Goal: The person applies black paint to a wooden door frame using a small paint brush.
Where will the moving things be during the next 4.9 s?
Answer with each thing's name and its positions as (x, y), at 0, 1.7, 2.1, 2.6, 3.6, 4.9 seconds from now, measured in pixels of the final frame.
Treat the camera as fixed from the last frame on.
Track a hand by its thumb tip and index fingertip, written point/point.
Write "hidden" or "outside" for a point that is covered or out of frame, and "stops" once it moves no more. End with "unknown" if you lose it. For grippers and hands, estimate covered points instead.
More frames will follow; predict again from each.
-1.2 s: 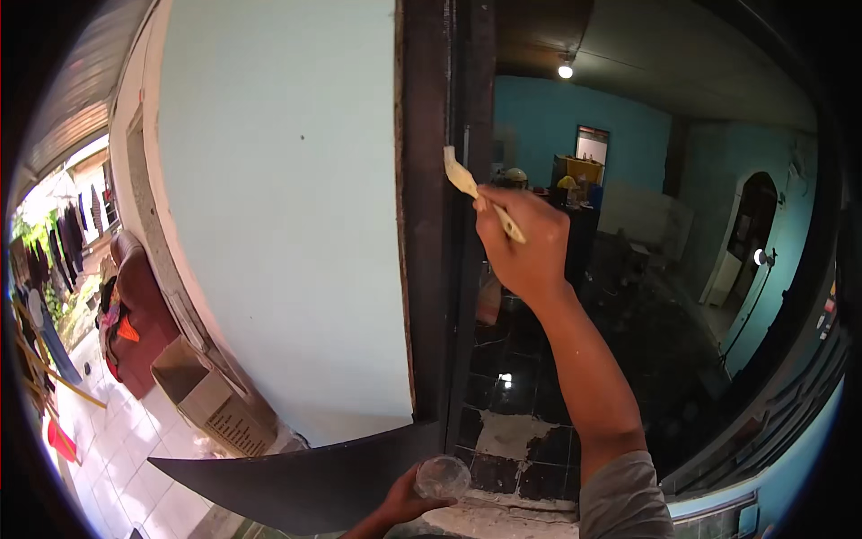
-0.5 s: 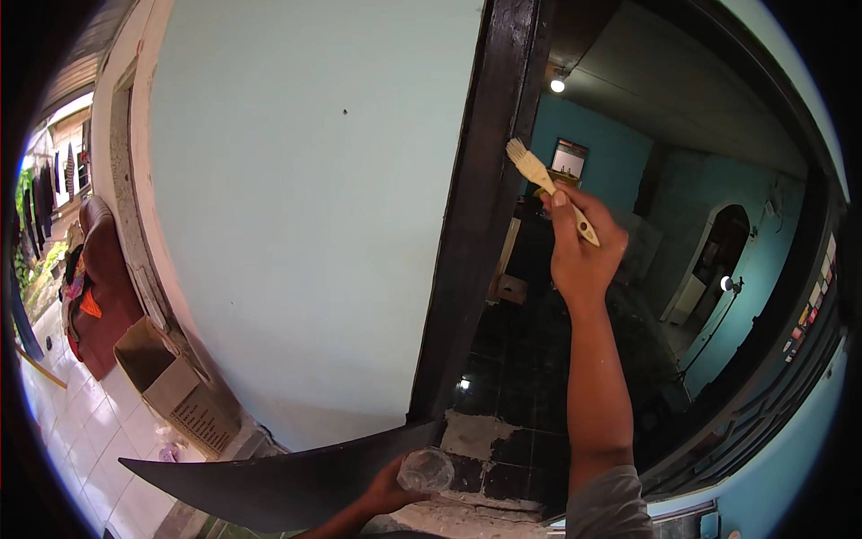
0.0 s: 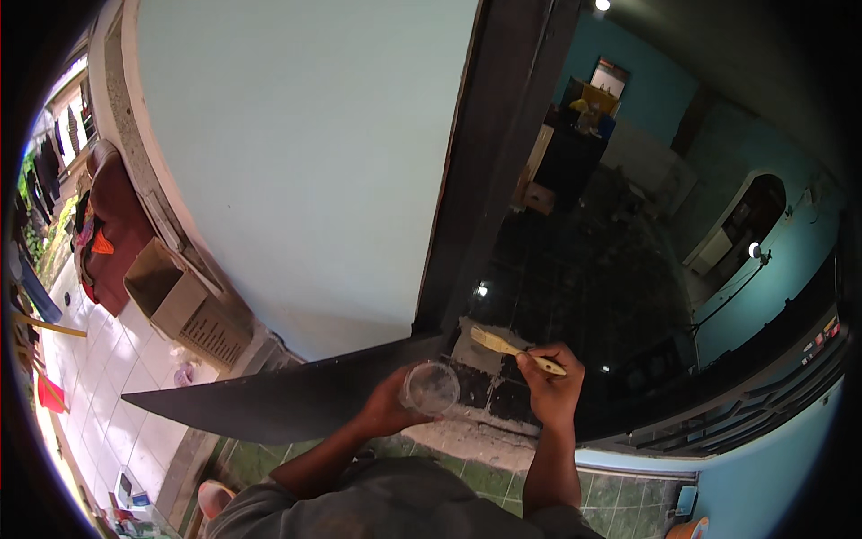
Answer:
small wooden paint brush: (516, 352) (556, 427) (557, 424) (543, 405) outside (545, 84)
clear plastic cup: (430, 389) (497, 432) (490, 426) (461, 418) (391, 408) (415, 412)
left hand: (438, 421)/(427, 366) (497, 458)/(496, 406) (493, 454)/(491, 404) (463, 446)/(466, 395) (397, 438)/(397, 387) (427, 443)/(417, 391)
right hand: (523, 355)/(527, 354) (571, 415)/(569, 420) (575, 415)/(571, 421) (565, 399)/(561, 405) (618, 17)/(625, 6) (545, 86)/(544, 83)

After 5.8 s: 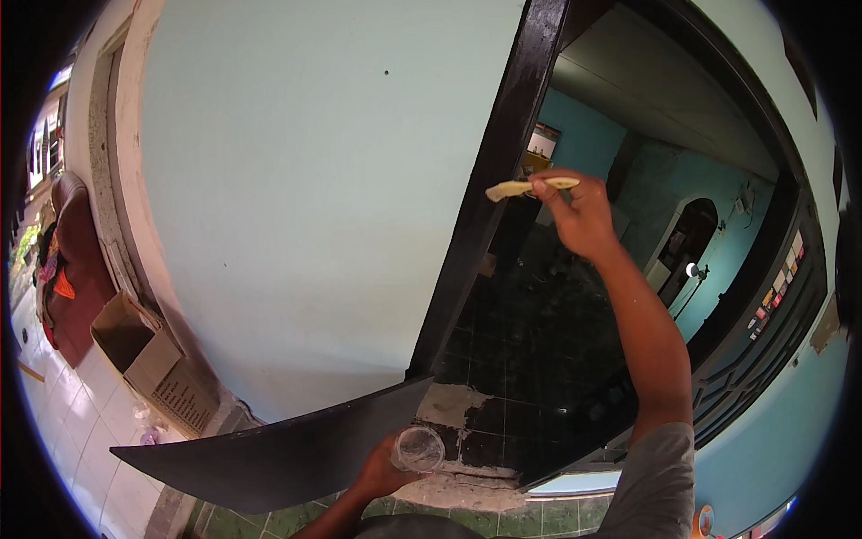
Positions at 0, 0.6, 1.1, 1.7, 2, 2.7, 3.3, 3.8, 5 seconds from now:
small wooden paint brush: (531, 186) (467, 302) (488, 255) (538, 191) (446, 330) (454, 282) (501, 264) (443, 344) (438, 356)
right hand: (535, 189)/(534, 184) (467, 306)/(466, 302) (494, 284)/(486, 267) (529, 204)/(530, 195) (453, 345)/(448, 333) (461, 304)/(456, 292) (494, 277)/(495, 270) (448, 347)/(445, 340) (445, 354)/(443, 350)

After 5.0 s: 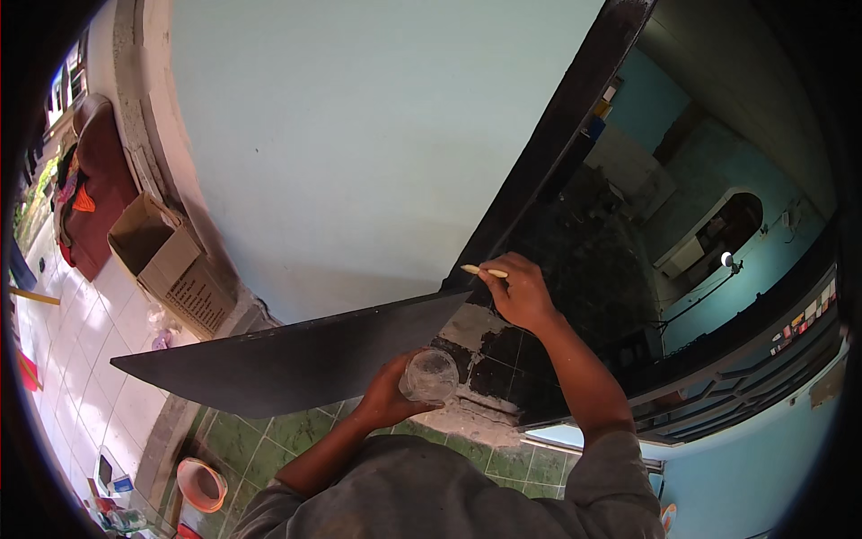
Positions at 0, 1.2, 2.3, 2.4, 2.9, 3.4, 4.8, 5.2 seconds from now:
small wooden paint brush: (482, 271) (486, 253) (511, 221) (482, 265) (522, 224) (505, 233) (550, 394) (513, 385)
clear plastic cup: (430, 377) (430, 376) (401, 361) (398, 360) (396, 362) (400, 363) (458, 374) (478, 387)
left hand: (440, 407)/(427, 350) (437, 406)/(426, 352) (407, 392)/(404, 338) (403, 392)/(401, 338) (398, 395)/(400, 338) (400, 393)/(404, 338) (464, 401)/(456, 352) (482, 413)/(475, 364)
right hand: (490, 271)/(489, 265) (484, 263)/(486, 256) (510, 255)/(511, 241) (482, 295)/(480, 277) (514, 249)/(515, 236) (496, 239)/(502, 242) (563, 398)/(561, 398) (514, 396)/(517, 388)

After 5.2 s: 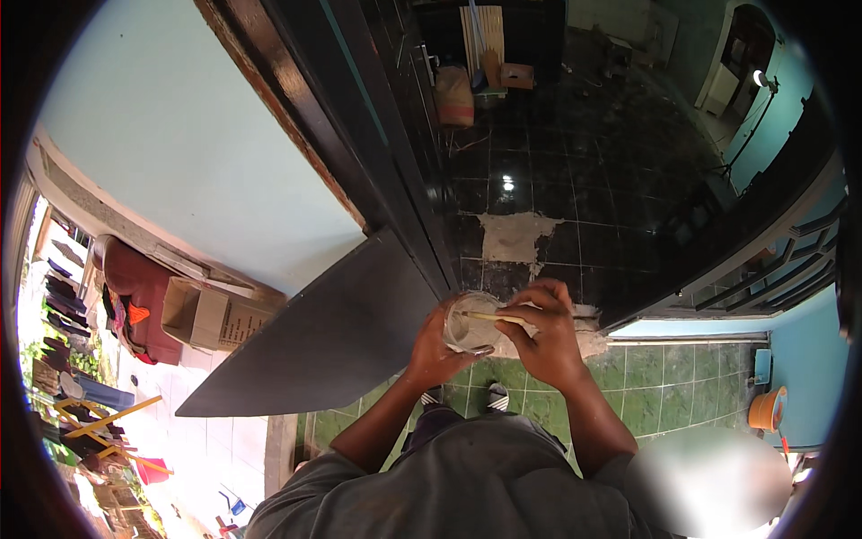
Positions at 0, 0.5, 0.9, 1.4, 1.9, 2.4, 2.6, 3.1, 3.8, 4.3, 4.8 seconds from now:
small wooden paint brush: (496, 317) (485, 329) (523, 321) (548, 311) (547, 290) (450, 159) (397, 14) outside (355, 5) (351, 33) (361, 100)
clear plastic cup: (473, 323) (475, 339) (486, 336) (493, 333) (456, 316) (361, 297) (360, 320) (356, 327) (363, 320) (368, 323) (385, 341)
left hand: (487, 352)/(463, 298) (490, 365)/(466, 315) (501, 362)/(475, 313) (511, 362)/(483, 308) (474, 346)/(450, 294) (373, 333)/(363, 276) (368, 352)/(364, 300) (364, 356)/(362, 310) (379, 349)/(364, 301) (387, 348)/(365, 308) (409, 363)/(382, 327)
right hand: (501, 329)/(502, 319) (488, 338)/(487, 328) (531, 312)/(534, 315) (566, 294)/(564, 300) (566, 285)/(565, 287) (464, 168)/(466, 155) (402, 20)/(413, 8) outside (350, 10)/outside (352, 46)/(354, 37) (356, 106)/(367, 101)

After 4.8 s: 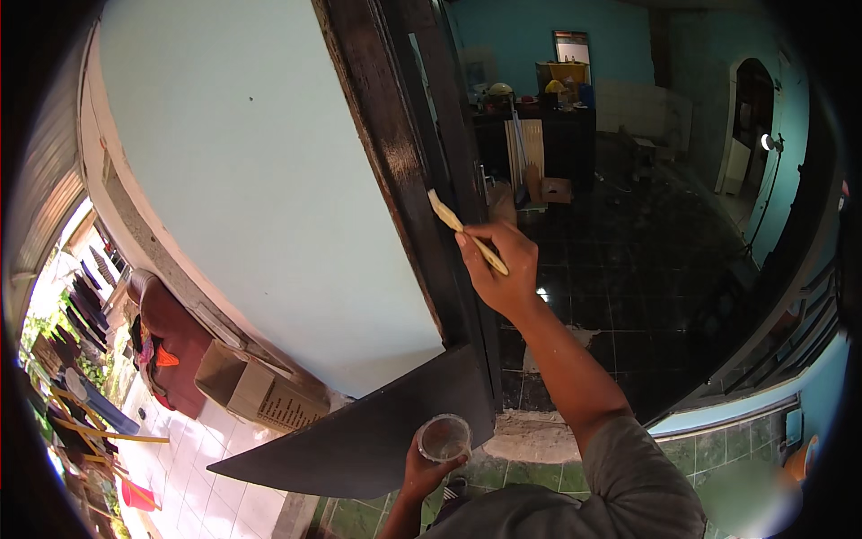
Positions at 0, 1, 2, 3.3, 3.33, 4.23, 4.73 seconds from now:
small wooden paint brush: (466, 233) (477, 285) (480, 316) (473, 215) (472, 230) (424, 39) (536, 373)
clear plastic cup: (443, 439) (451, 458) (460, 463) (456, 458) (454, 458) (438, 443) (449, 448)
left hand: (465, 459)/(440, 427) (476, 476)/(446, 445) (482, 481)/(455, 449) (477, 476)/(448, 445) (478, 475)/(449, 444) (460, 459)/(432, 433) (469, 464)/(443, 435)
right hand: (462, 238)/(471, 235) (476, 291)/(481, 284) (482, 330)/(487, 326) (470, 230)/(477, 231) (472, 233)/(479, 234) (423, 40)/(427, 42) (535, 372)/(539, 370)

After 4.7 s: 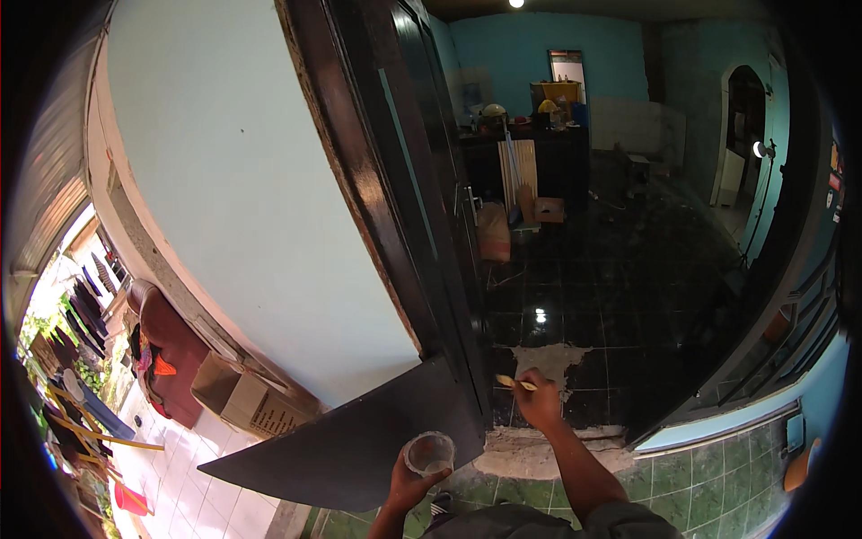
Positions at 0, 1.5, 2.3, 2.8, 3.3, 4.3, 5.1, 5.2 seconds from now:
small wooden paint brush: (516, 384) (545, 353) (606, 345) (598, 298) (584, 242) outside outside outside
clear plastic cup: (430, 455) (525, 374) (561, 384) (549, 381) (527, 370) (427, 408) (432, 400) (433, 400)
left hand: (448, 471)/(425, 443) (537, 395)/(517, 357) (573, 398)/(546, 373) (569, 397)/(529, 375) (551, 387)/(516, 362) (455, 424)/(420, 409) (466, 415)/(429, 401) (465, 414)/(428, 401)
right hand: (515, 383)/(520, 381) (550, 348)/(551, 350) (614, 332)/(612, 339) (603, 342)/(599, 349) (596, 241)/(595, 244) outside outside outside

